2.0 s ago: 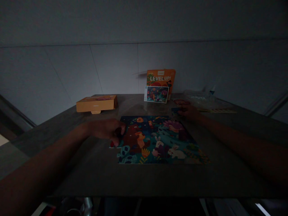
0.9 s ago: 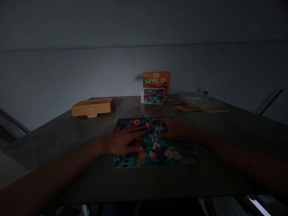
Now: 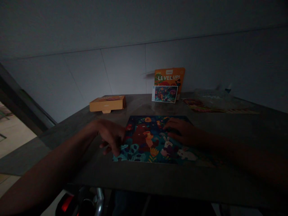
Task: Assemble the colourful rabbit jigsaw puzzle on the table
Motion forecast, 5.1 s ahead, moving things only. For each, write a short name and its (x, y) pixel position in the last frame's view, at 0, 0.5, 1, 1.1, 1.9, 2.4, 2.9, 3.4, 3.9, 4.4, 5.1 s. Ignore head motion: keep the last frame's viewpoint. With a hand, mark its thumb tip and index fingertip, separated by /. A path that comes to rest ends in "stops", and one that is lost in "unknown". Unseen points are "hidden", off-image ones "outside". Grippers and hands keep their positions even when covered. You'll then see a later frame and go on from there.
left hand: (118, 161)/(113, 155) (127, 153)/(123, 144) (125, 156)/(120, 146) (123, 156)/(122, 145) (126, 145)/(119, 149) (122, 157)/(117, 149) (121, 163)/(129, 149) (118, 159)/(128, 145) (122, 156)/(127, 145) (128, 147)/(128, 140) (128, 148)/(119, 139)

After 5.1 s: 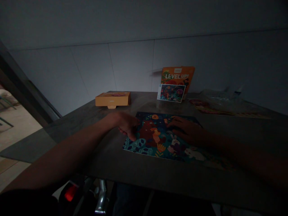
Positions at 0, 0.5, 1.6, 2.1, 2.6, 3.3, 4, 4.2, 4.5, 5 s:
colourful rabbit jigsaw puzzle: (167, 135) (167, 135) (167, 135) (167, 135) (167, 135) (167, 135) (169, 133) (167, 131) (166, 130) (195, 142)
right hand: (172, 130)/(167, 129) (172, 130)/(166, 128) (173, 131)/(167, 129) (173, 131)/(167, 129) (173, 131)/(167, 129) (173, 130)/(167, 128) (167, 138)/(162, 122) (166, 136)/(162, 121) unknown

